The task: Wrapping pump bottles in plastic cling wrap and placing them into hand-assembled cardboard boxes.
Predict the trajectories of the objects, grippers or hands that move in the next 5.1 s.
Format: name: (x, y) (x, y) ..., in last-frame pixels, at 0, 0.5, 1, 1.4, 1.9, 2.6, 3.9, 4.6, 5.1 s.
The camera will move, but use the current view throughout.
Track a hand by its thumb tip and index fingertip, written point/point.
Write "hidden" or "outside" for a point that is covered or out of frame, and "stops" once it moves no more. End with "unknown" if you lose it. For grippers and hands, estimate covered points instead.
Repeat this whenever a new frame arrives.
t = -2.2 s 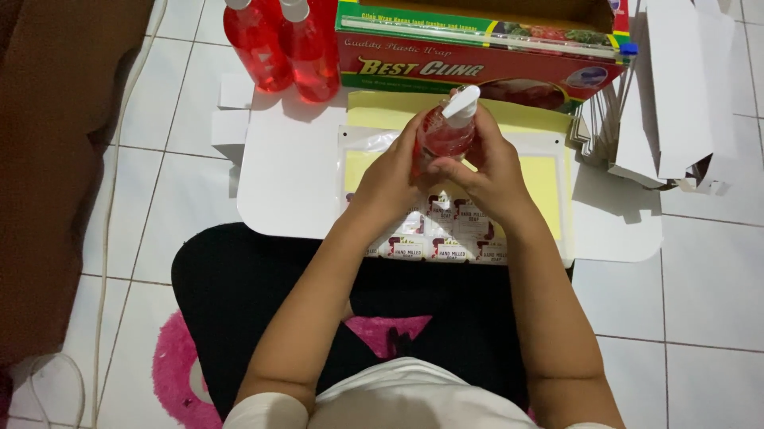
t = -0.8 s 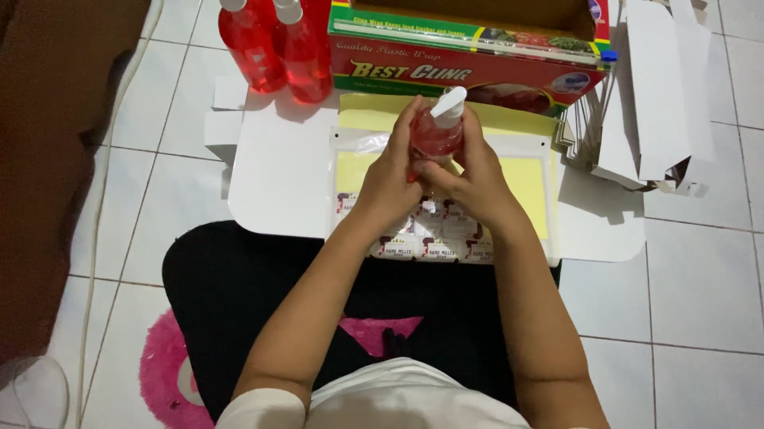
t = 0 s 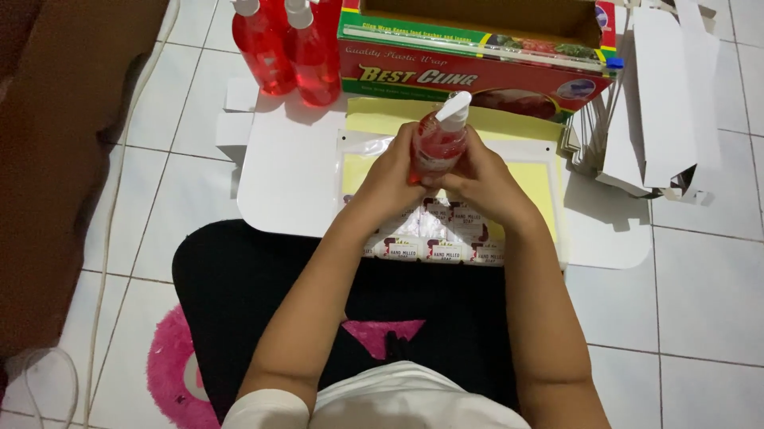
red pump bottle with label: (438, 142) (442, 141) (443, 140) (444, 136) (446, 135) (443, 130) (304, 111) (294, 101) (294, 101)
left hand: (424, 191)/(427, 127) (434, 192)/(430, 116) (427, 181)/(435, 109) (425, 179)/(433, 107) (427, 178)/(433, 109) (433, 188)/(420, 136) (314, 158)/(283, 89) (340, 156)/(349, 151) (465, 208)/(463, 199)
right hand: (429, 183)/(436, 135) (440, 176)/(452, 121) (443, 180)/(446, 125) (447, 179)/(443, 129) (440, 181)/(445, 132) (435, 175)/(451, 113) (322, 150)/(321, 84) (438, 138)/(441, 116) (471, 214)/(474, 162)

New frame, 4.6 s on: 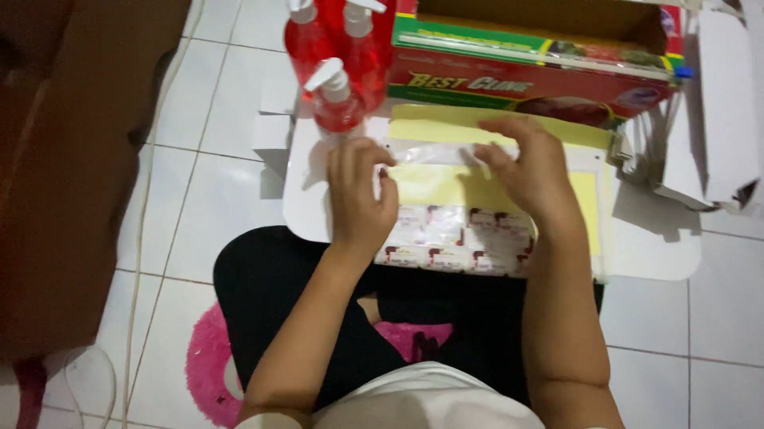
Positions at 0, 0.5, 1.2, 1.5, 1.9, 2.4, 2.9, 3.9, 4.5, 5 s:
white folding cardboard box: (728, 107) (728, 107) (728, 107) (728, 107) (728, 107) (708, 104) (724, 118) (506, 160) (491, 155) (513, 152)
left hand: (381, 173)/(392, 169) (504, 223)/(501, 214) (496, 249)/(497, 214) (495, 245)/(498, 211) (593, 198)/(601, 175) (714, 154)/(700, 86) (696, 136)/(747, 62) (500, 180)/(489, 135) (463, 162)/(440, 134) (490, 171)/(483, 144)
right hand: (478, 152)/(481, 129) (510, 229)/(513, 176) (517, 215)/(511, 201) (521, 209)/(510, 198) (742, 145)/(747, 129) (713, 147)/(738, 131) (726, 143)/outside (549, 171)/(562, 129) (533, 164)/(547, 127) (511, 187)/(524, 160)

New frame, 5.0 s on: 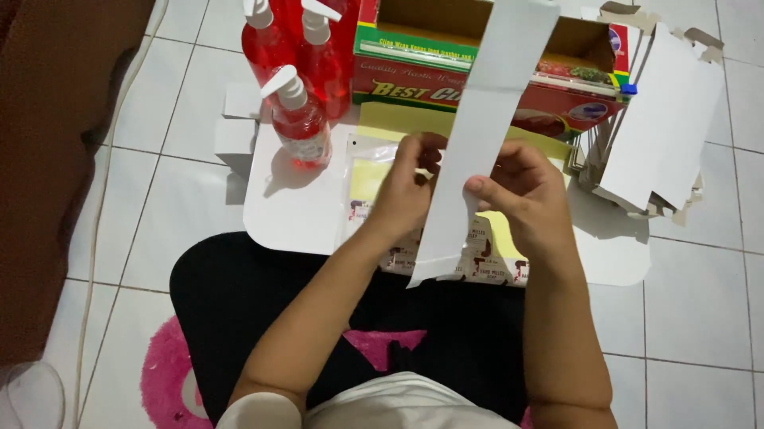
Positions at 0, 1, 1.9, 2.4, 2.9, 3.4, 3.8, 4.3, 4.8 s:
white folding cardboard box: (475, 149) (435, 213) (438, 214) (434, 212) (434, 209) (434, 213) (433, 207) (426, 218) (446, 197)
left hand: (452, 167)/(445, 141) (429, 170)/(440, 163) (430, 234)/(427, 186) (433, 260)/(426, 183) (435, 279)/(428, 181) (433, 255)/(427, 184) (432, 267)/(426, 174) (417, 187)/(387, 130) (403, 181)/(395, 118)
right hand: (470, 181)/(483, 156) (457, 170)/(458, 150) (442, 191)/(442, 159) (440, 226)/(442, 165) (438, 240)/(443, 163) (425, 258)/(446, 165) (469, 186)/(472, 142) (435, 201)/(420, 160) (492, 168)/(516, 113)

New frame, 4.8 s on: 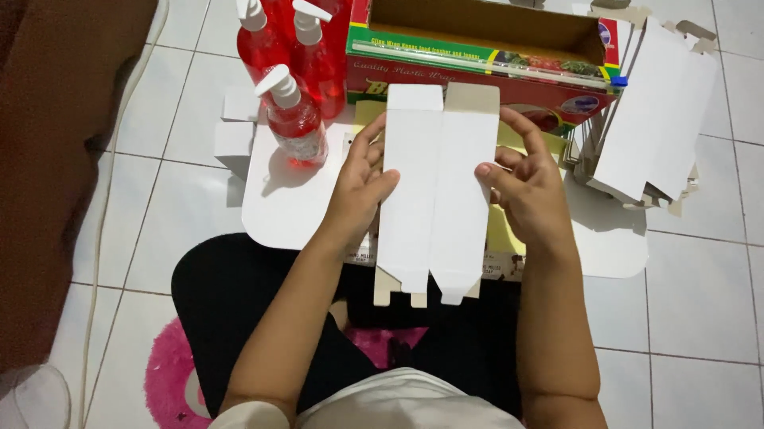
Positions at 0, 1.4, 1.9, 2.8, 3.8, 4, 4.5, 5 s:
white folding cardboard box: (436, 194) (434, 142) (442, 145) (423, 174) stops
left hand: (394, 179)/(385, 117) (388, 172)/(371, 125) (381, 236)/(427, 215) (401, 218)/(406, 209) (408, 229)/(407, 219) (402, 222)/(407, 217) (406, 231)/(408, 219) (379, 210)/(405, 213)
right hand: (481, 165)/(504, 110) (495, 189)/(473, 168) (458, 215)/(443, 210) (444, 233)/(436, 210) (436, 235)/(435, 221) (441, 231)/(438, 219) (439, 238)/(437, 221) (453, 230)/(437, 215)

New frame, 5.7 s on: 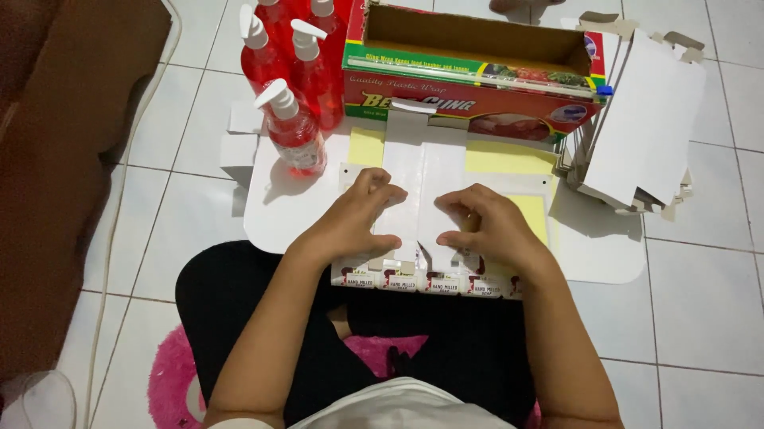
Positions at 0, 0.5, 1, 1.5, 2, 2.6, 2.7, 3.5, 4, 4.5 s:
white folding cardboard box: (423, 191) (426, 188) (426, 196) (431, 219) (427, 236) (428, 243) stops
left hand: (396, 245)/(397, 199) (410, 146)/(383, 105) (389, 165)/(378, 125) (411, 187)/(401, 144) (399, 173)/(412, 168) (415, 213)/(410, 190) (416, 215)/(409, 190) (409, 200)/(417, 177) (411, 204)/(418, 180) (416, 179)/(418, 183)
right hand: (443, 244)/(443, 206) (450, 229)/(446, 204) (480, 179)/(482, 156) (468, 164)/(477, 133) (459, 181)/(454, 171) (461, 195)/(449, 186) (457, 195)/(446, 184) (436, 200)/(434, 177) (439, 193)/(435, 185) (423, 184)/(437, 185)

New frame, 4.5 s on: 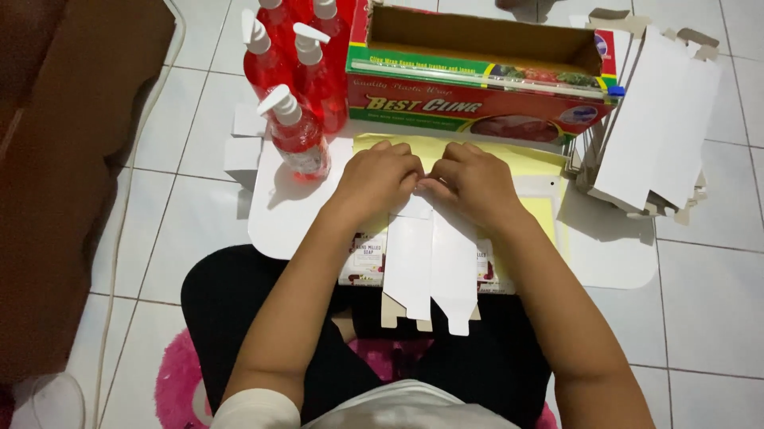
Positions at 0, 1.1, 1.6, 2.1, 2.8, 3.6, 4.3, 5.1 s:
white folding cardboard box: (431, 244) (429, 234) (430, 234) (431, 237) (440, 236) (422, 189) (414, 165) (426, 170)
label sheet in clear plastic sleeve: (449, 231) (449, 231) (449, 231) (449, 231) (449, 231) (449, 231) (443, 223) (441, 214)
left hand: (415, 178)/(417, 182) (410, 149)/(415, 145) (425, 162)/(420, 132) (407, 137)/(412, 135) (363, 107)/(376, 131) (402, 167)/(398, 146) (377, 142)/(373, 119) (404, 151)/(398, 137)
right hand: (422, 182)/(436, 183) (436, 155)/(430, 149) (437, 153)/(431, 137) (445, 140)/(433, 132) (453, 142)/(453, 134) (500, 109)/(485, 109) (471, 138)/(454, 145) (476, 198)/(467, 173)

